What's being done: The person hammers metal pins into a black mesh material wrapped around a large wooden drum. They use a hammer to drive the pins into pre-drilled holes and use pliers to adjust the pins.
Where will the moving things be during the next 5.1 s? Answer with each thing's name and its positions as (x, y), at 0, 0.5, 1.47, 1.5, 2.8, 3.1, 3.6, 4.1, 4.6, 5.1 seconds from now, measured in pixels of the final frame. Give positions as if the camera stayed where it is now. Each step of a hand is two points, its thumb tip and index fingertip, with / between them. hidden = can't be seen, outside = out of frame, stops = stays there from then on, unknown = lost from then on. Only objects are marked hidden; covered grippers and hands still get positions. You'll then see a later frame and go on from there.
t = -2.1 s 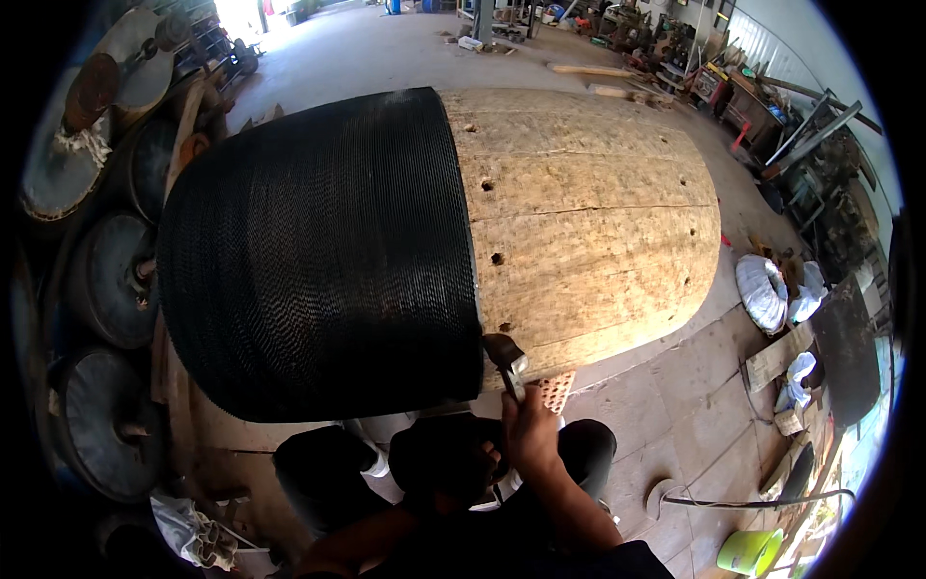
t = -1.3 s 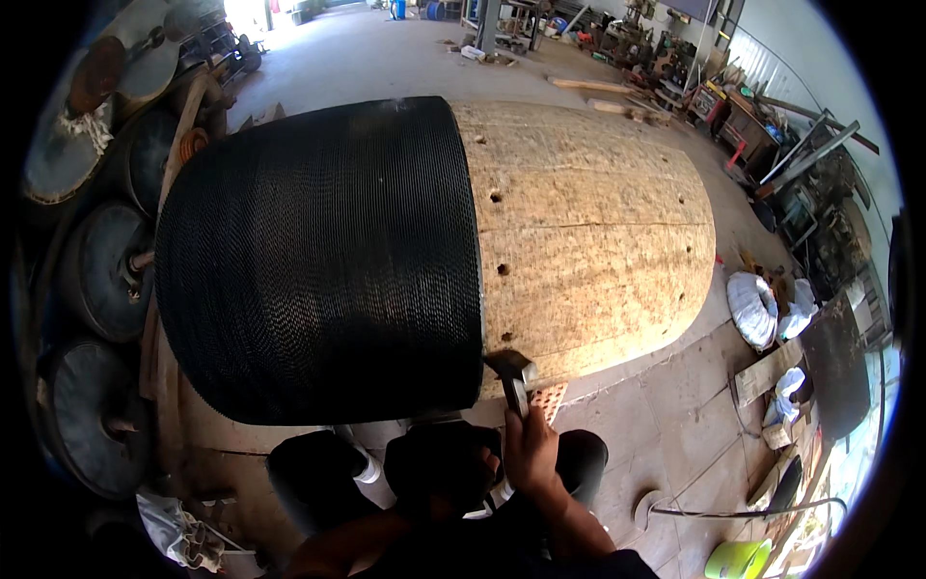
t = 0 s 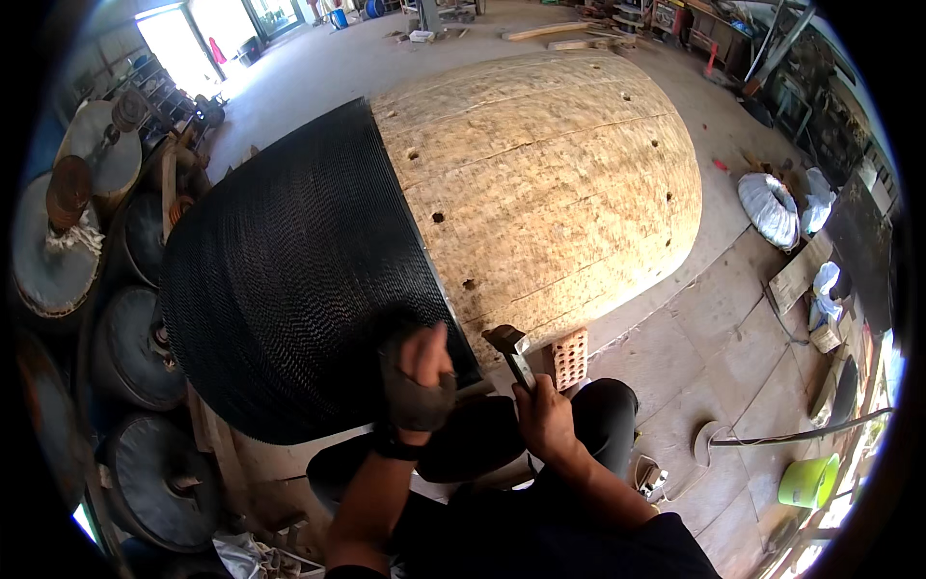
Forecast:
hammer with wooden handle: (518, 365) (512, 370) (515, 365) (519, 371) (521, 363) (555, 369) (547, 374) (521, 368) (535, 383) (532, 396)
large wooden drum half wrapped in black mesh: (427, 243) (432, 258) (422, 263) (421, 268) (408, 263) (408, 263) (411, 254) (433, 269) (444, 276) (444, 276)
left hand: (432, 348)/(435, 317) (458, 360)/(456, 331) (477, 356)/(457, 321) (479, 358)/(459, 324) (528, 452)/(522, 446) (467, 397)/(470, 379) (418, 334)/(417, 322) (396, 330)/(401, 305) (482, 387)/(482, 360) (482, 383)/(479, 355)
right hand: (515, 392)/(530, 383) (511, 397)/(526, 388) (522, 395)/(530, 386) (524, 397)/(532, 387) (528, 395)/(536, 396) (530, 394)/(537, 386) (532, 397)/(540, 394) (522, 391)/(535, 384) (532, 406)/(543, 400) (529, 418)/(540, 408)

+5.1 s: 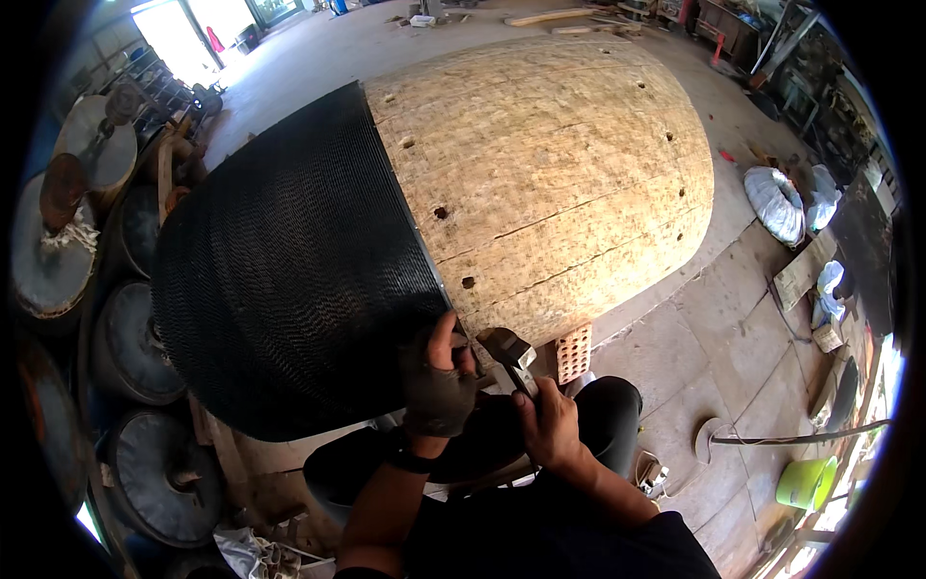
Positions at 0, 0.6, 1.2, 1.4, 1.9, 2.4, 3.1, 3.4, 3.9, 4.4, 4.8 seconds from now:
hammer with wooden handle: (518, 371) (513, 372) (539, 376) (517, 367) (561, 385) (555, 394) (511, 372) (519, 355) (543, 378) (556, 335) (562, 367)
large wooden drum half wrapped in black mesh: (422, 234) (421, 234) (421, 230) (419, 232) (419, 232) (419, 232) (427, 231) (422, 243) (420, 258) (413, 264) (412, 264)
left hand: (460, 352)/(454, 316) (468, 354)/(456, 316) (471, 366)/(450, 330) (504, 425)/(489, 398) (509, 445)/(508, 431) (516, 445)/(499, 423) (402, 316)/(409, 300) (409, 304)/(416, 286) stops
right hand: (514, 395)/(527, 386) (516, 399)/(527, 392) (526, 402)/(538, 393) (522, 396)/(530, 390) (528, 393)/(532, 383) (521, 396)/(530, 383) (512, 396)/(522, 386) (523, 376)/(517, 394) (536, 401)/(538, 390) (545, 366)/(534, 387) (535, 383)/(541, 379)

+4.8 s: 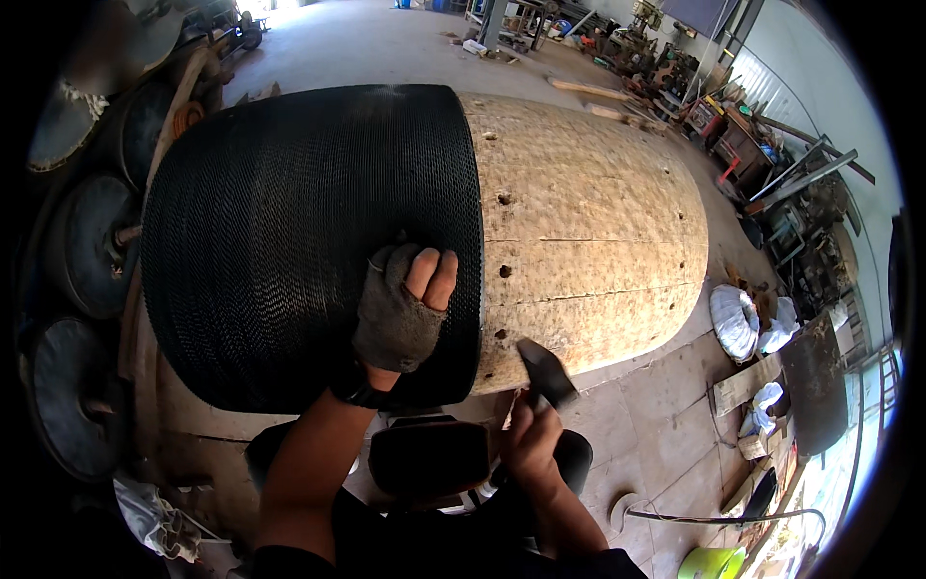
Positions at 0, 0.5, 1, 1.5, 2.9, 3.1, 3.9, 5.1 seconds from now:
hammer with wooden handle: (541, 392) (517, 381) (535, 395) (510, 409) (509, 393) (506, 400) (510, 396) (521, 408)
large wooden drum half wrapped in black mesh: (440, 246) (438, 245) (446, 243) (476, 269) (451, 275) stops
left hand: (436, 282)/(453, 257) (435, 279)/(453, 253) (429, 272)/(449, 246) (438, 318)/(468, 290) (483, 379)/(483, 336) (485, 459)/(483, 432) (479, 482)/(474, 468) (432, 344)/(448, 329)
right hand: (512, 402)/(516, 401) (509, 407)/(513, 408) (505, 404)/(515, 392) (506, 430)/(521, 420) (509, 424)/(516, 420) (509, 426)/(515, 418) (517, 428)/(520, 432) (512, 435)/(518, 424)

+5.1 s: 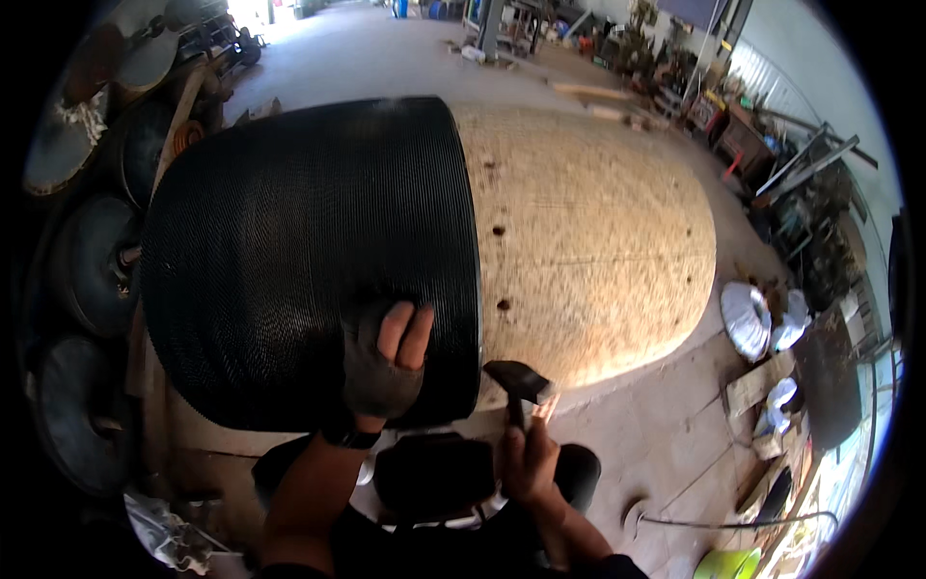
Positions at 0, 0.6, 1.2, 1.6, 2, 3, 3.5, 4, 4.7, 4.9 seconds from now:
hammer with wooden handle: (517, 404) (523, 424) (520, 426) (557, 456) (540, 448) (511, 436) (508, 426) (525, 415) (508, 444) (508, 444)
large wooden drum half wrapped in black mesh: (441, 261) (445, 283) (446, 286) (447, 285) (447, 285) (447, 285) (446, 288) (448, 290) (445, 296) (444, 296)
left hand: (414, 331)/(429, 312) (458, 404)/(471, 378) (472, 393)/(477, 357) (478, 433)/(469, 399) (470, 495)/(465, 481) (482, 496)/(468, 481) (439, 377)/(444, 375) (436, 358)/(451, 352) (434, 352)/(448, 343) (433, 352)/(447, 342)
right hand: (508, 434)/(514, 421) (500, 444)/(511, 441) (499, 446)/(510, 440) (512, 453)/(524, 445) (508, 447)/(516, 439) (497, 448)/(509, 442) (497, 437)/(508, 434) (522, 430)/(501, 450) (502, 454)/(500, 463) (498, 457)/(509, 452)

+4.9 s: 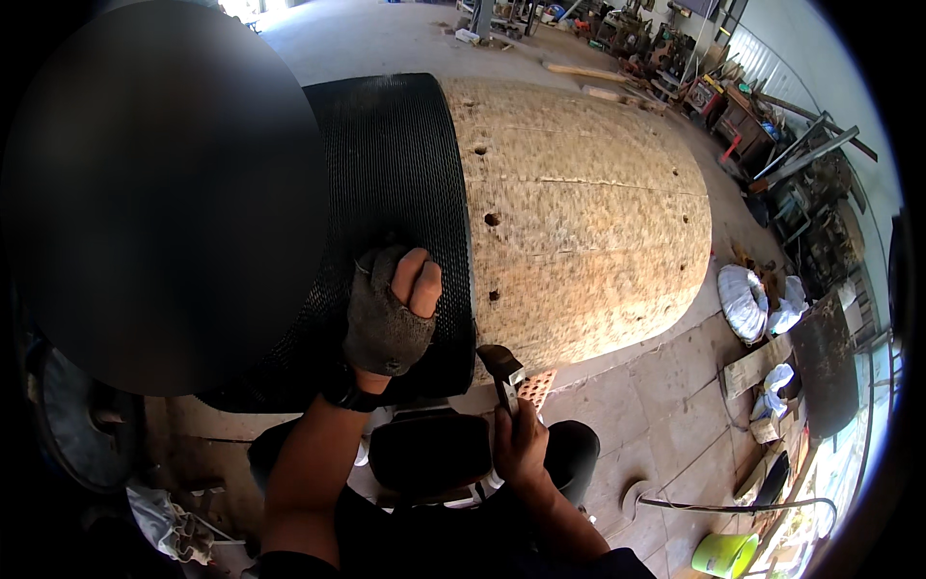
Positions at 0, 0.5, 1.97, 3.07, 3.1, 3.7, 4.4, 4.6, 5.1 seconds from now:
hammer with wooden handle: (505, 388) (503, 381) (504, 459) hidden hidden (507, 460) stops
dark-handled pliers: hidden hidden (609, 463) (531, 487) (531, 487) (606, 416) (509, 337) (507, 335) (504, 330)
large wooden drum half wrapped in black mesh: (438, 237) (435, 235) (429, 283) (436, 266) (433, 264) (450, 236) (438, 242) stops
left hand: (422, 280)/(436, 262) (427, 278)/(438, 262) (377, 253)/(372, 237) (319, 219)/(296, 211) (307, 217)/(285, 211) (408, 279)/(415, 268) (426, 276)/(431, 262) stops
right hand: (495, 413)/(508, 407) (492, 393)/(507, 389) (541, 443)/(547, 433) (522, 477)/(527, 497) (523, 477)/(527, 495) (612, 425)/(598, 416) (529, 359)/(533, 344) (530, 353)/(534, 338) (523, 358)/(526, 349)

